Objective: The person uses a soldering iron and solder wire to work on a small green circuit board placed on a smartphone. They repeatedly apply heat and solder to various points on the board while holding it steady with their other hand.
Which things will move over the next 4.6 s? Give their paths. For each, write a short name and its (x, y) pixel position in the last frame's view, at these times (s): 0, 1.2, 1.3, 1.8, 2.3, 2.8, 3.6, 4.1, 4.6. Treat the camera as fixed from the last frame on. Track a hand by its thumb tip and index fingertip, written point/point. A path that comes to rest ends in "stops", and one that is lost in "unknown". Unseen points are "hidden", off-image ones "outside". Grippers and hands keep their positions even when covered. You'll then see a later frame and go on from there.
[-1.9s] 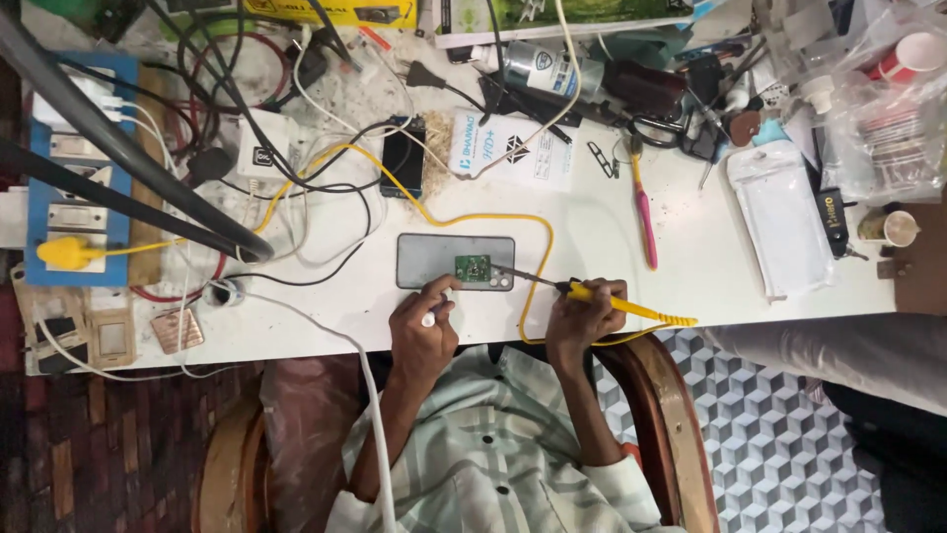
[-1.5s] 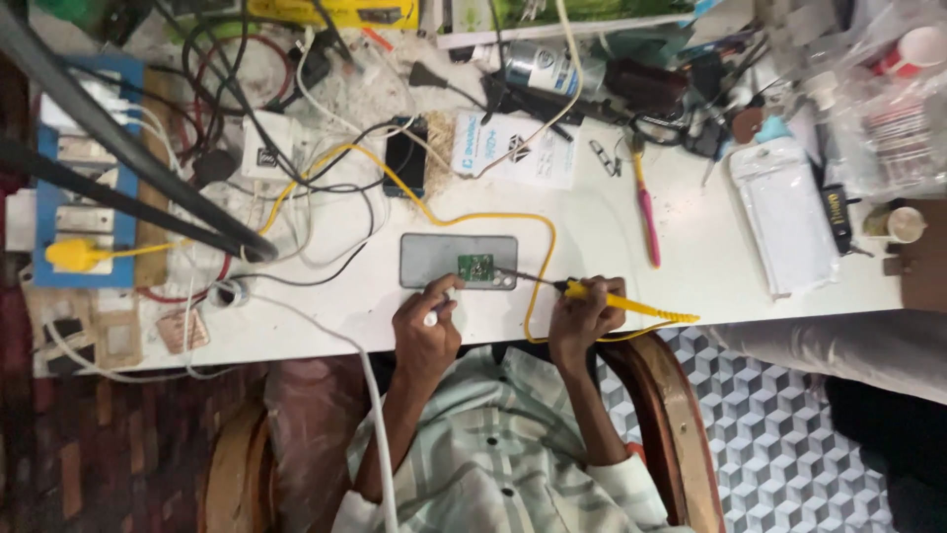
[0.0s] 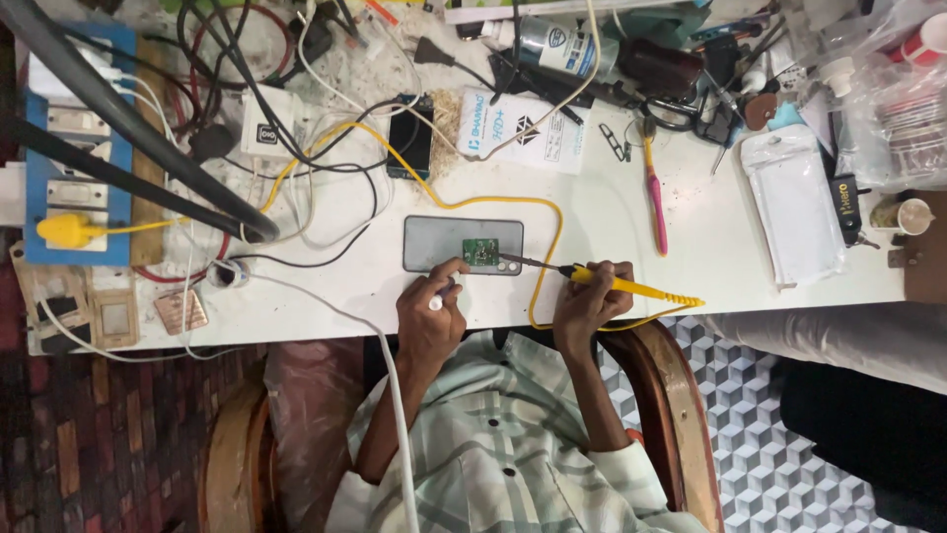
left hand: (453, 286)/(459, 275) (449, 288)/(455, 279) (447, 290)/(456, 279) (449, 290)/(444, 285) (452, 291)/(454, 285) (454, 290)/(460, 280) (456, 287)/(458, 279) (457, 287)/(460, 281) (456, 285)/(444, 288)
right hand: (609, 265)/(592, 278) (604, 266)/(590, 283) (602, 272)/(589, 284) (614, 275)/(598, 286) (614, 268)/(597, 280) (613, 268)/(596, 279) (631, 271)/(612, 281) stops

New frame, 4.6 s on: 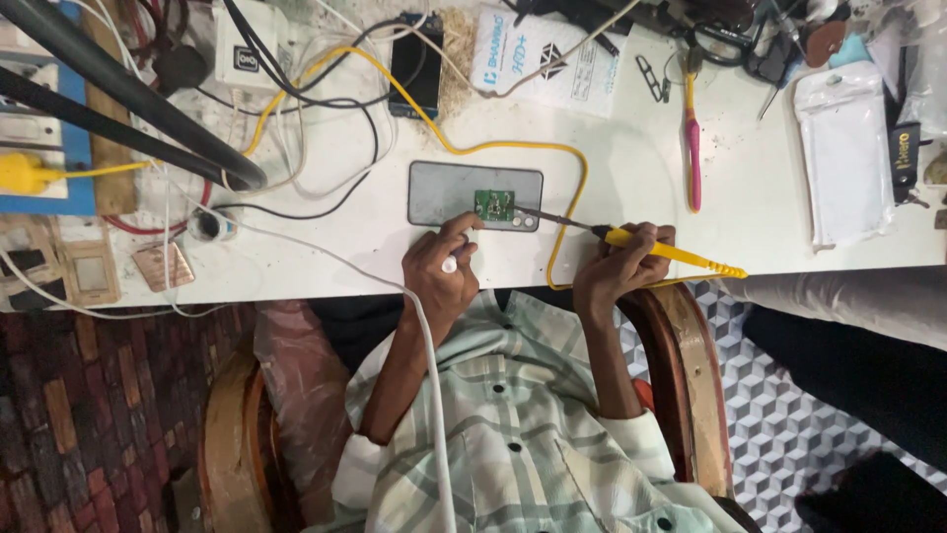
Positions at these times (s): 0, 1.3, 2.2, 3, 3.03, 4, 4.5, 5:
yellow soldering iron: (627, 240) (635, 232) (630, 229) (630, 228) (632, 227) (630, 230) (632, 231) (643, 223)
small dark screwdriver with white cap: (454, 259) (452, 255) (456, 253) (460, 257) (460, 255) (447, 251) (437, 241) (431, 232)
left hand: (467, 234)/(454, 238) (465, 238)/(459, 237) (468, 241)/(473, 226) (471, 242)/(480, 221) (471, 241)/(478, 224) (456, 235)/(445, 226) (452, 236)/(437, 220) (452, 231)/(437, 204)
right hand: (654, 227)/(632, 238) (666, 225)/(646, 232) (652, 216)/(632, 228) (663, 219)/(640, 227) (662, 219)/(639, 226) (649, 211)/(628, 226) (647, 215)/(625, 228) (668, 229)/(651, 220)

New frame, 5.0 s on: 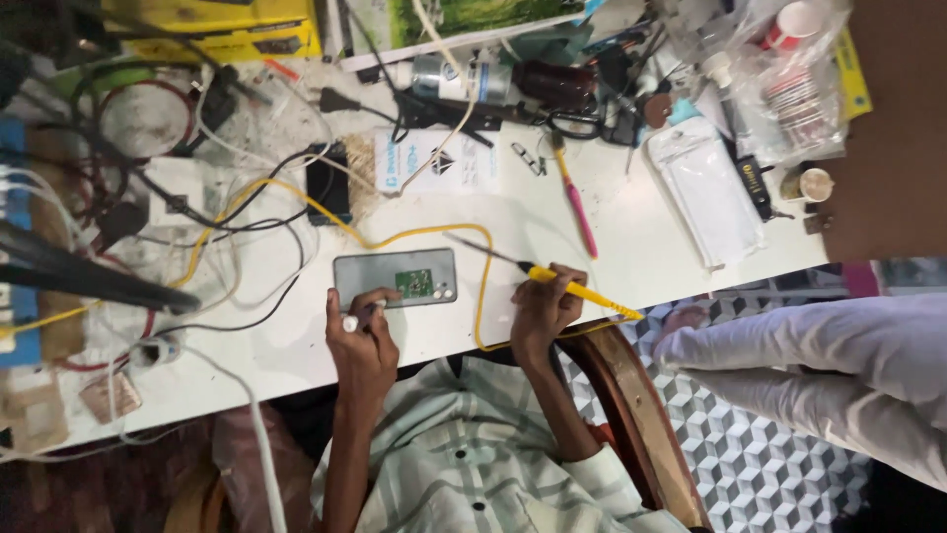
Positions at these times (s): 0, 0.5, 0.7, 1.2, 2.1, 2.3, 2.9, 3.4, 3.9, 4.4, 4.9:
yellow soldering iron: (545, 275) (548, 274) (536, 283) (532, 283) (529, 283) (530, 283) (530, 283) (530, 292) (538, 282) stops
small dark screwdriver with white cap: (358, 318) (362, 333) (380, 337) (369, 332) (368, 330) (369, 331) (368, 333) (367, 329) (369, 331) stops
left hand: (377, 314)/(360, 293) (373, 320)/(351, 308) (385, 319)/(384, 305) (379, 317)/(358, 306) (380, 314)/(361, 312) (381, 313)/(361, 314) (377, 317)/(362, 317) (378, 314)/(361, 313) (382, 313)/(361, 313) (383, 313)/(359, 309) (388, 318)/(381, 307)
right hand: (564, 276)/(552, 271) (574, 260)/(560, 272) (557, 268)/(542, 280) (548, 268)/(537, 279) (542, 269)/(532, 281) (546, 269)/(533, 281) (545, 270)/(532, 282) (539, 275)/(534, 288) (557, 267)/(545, 278) (548, 267)/(538, 279) (557, 271)/(544, 280)

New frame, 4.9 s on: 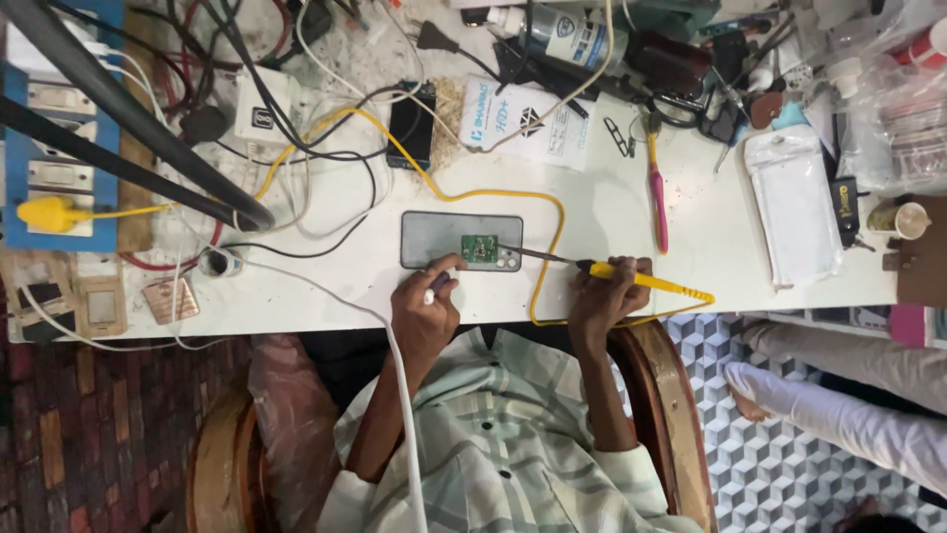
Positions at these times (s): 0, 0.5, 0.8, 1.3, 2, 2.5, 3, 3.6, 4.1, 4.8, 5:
left hand: (449, 276)/(449, 264) (452, 273)/(437, 267) (455, 273)/(441, 276) stops
right hand: (633, 260)/(614, 268) (629, 261)/(610, 268) (618, 258)/(602, 264) (619, 256)/(600, 264) (612, 255)/(595, 262) (611, 255)/(595, 261) (612, 260)/(597, 267) (623, 265)/(610, 269) (624, 265)/(608, 267) (612, 266)/(598, 272) (614, 267)/(602, 272)

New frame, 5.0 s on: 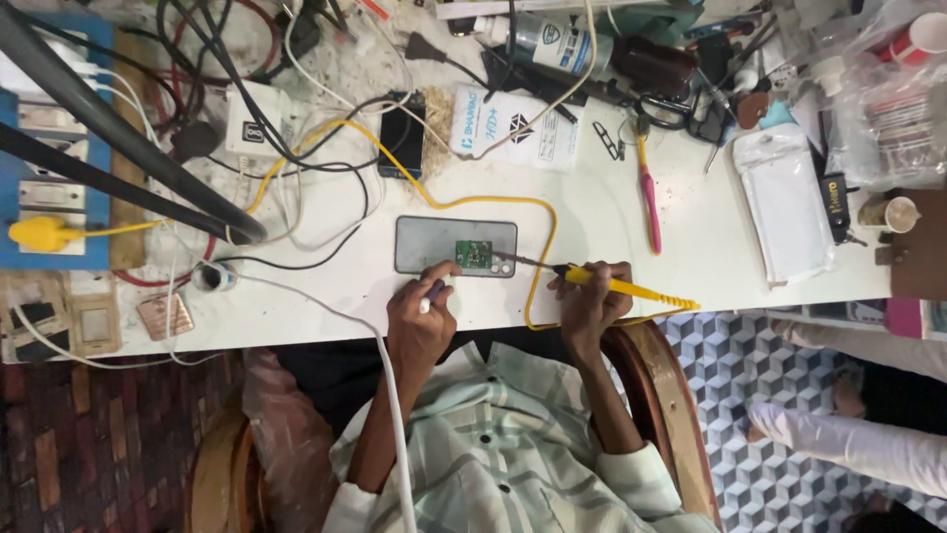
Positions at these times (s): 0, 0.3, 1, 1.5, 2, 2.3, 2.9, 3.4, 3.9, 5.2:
left hand: (444, 278)/(430, 282) (444, 278)/(430, 282) (439, 278)/(427, 281) (438, 278)/(428, 284) (440, 280)/(426, 285) (438, 281)/(426, 282) (440, 290)/(448, 274) (443, 280)/(428, 277) (441, 280)/(428, 283) (442, 274)/(431, 267)

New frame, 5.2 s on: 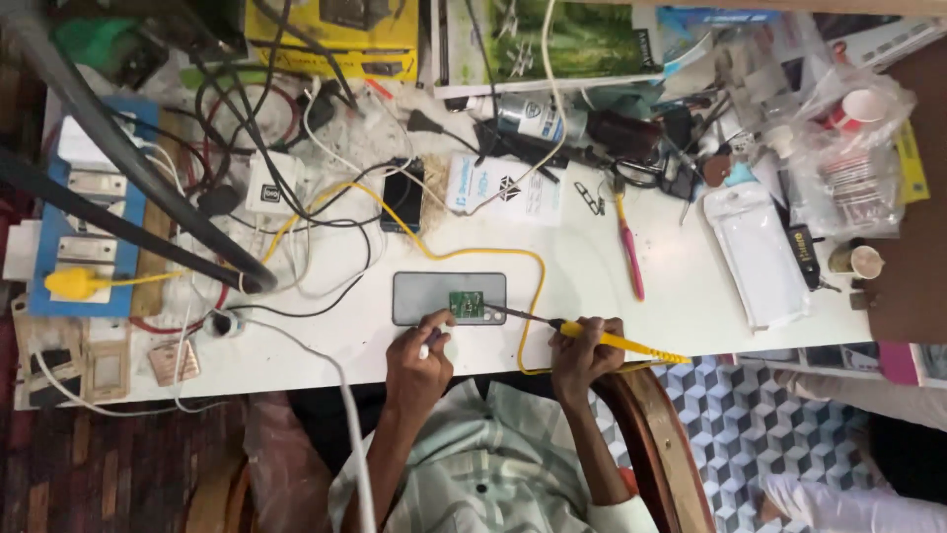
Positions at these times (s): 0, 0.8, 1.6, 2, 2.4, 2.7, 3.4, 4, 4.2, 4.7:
yellow soldering iron: (583, 332) (582, 322) (580, 318) (579, 324) (591, 333) (596, 341) (583, 344) (574, 341) (576, 337) (556, 330)
small dark screwdriver with white cap: (431, 342) (417, 334) (427, 340) (415, 326) (423, 344) (422, 346) (430, 348) stops
left hand: (439, 321)/(428, 313) (429, 332)/(427, 323) (436, 330)/(424, 323) (428, 326)/(417, 314) (433, 330)/(441, 319) (429, 328)/(434, 319) (435, 332)/(429, 324) (433, 330)/(424, 331) (435, 334)/(435, 327) (434, 337)/(434, 333)
right hand: (599, 315)/(586, 324) (589, 307)/(576, 318) (591, 307)/(578, 316) (588, 313)/(576, 322) (607, 318)/(592, 323) (619, 326)/(609, 331) (604, 337)/(600, 335) (586, 335)/(586, 337) (584, 326)/(585, 332) (526, 308)/(534, 319)

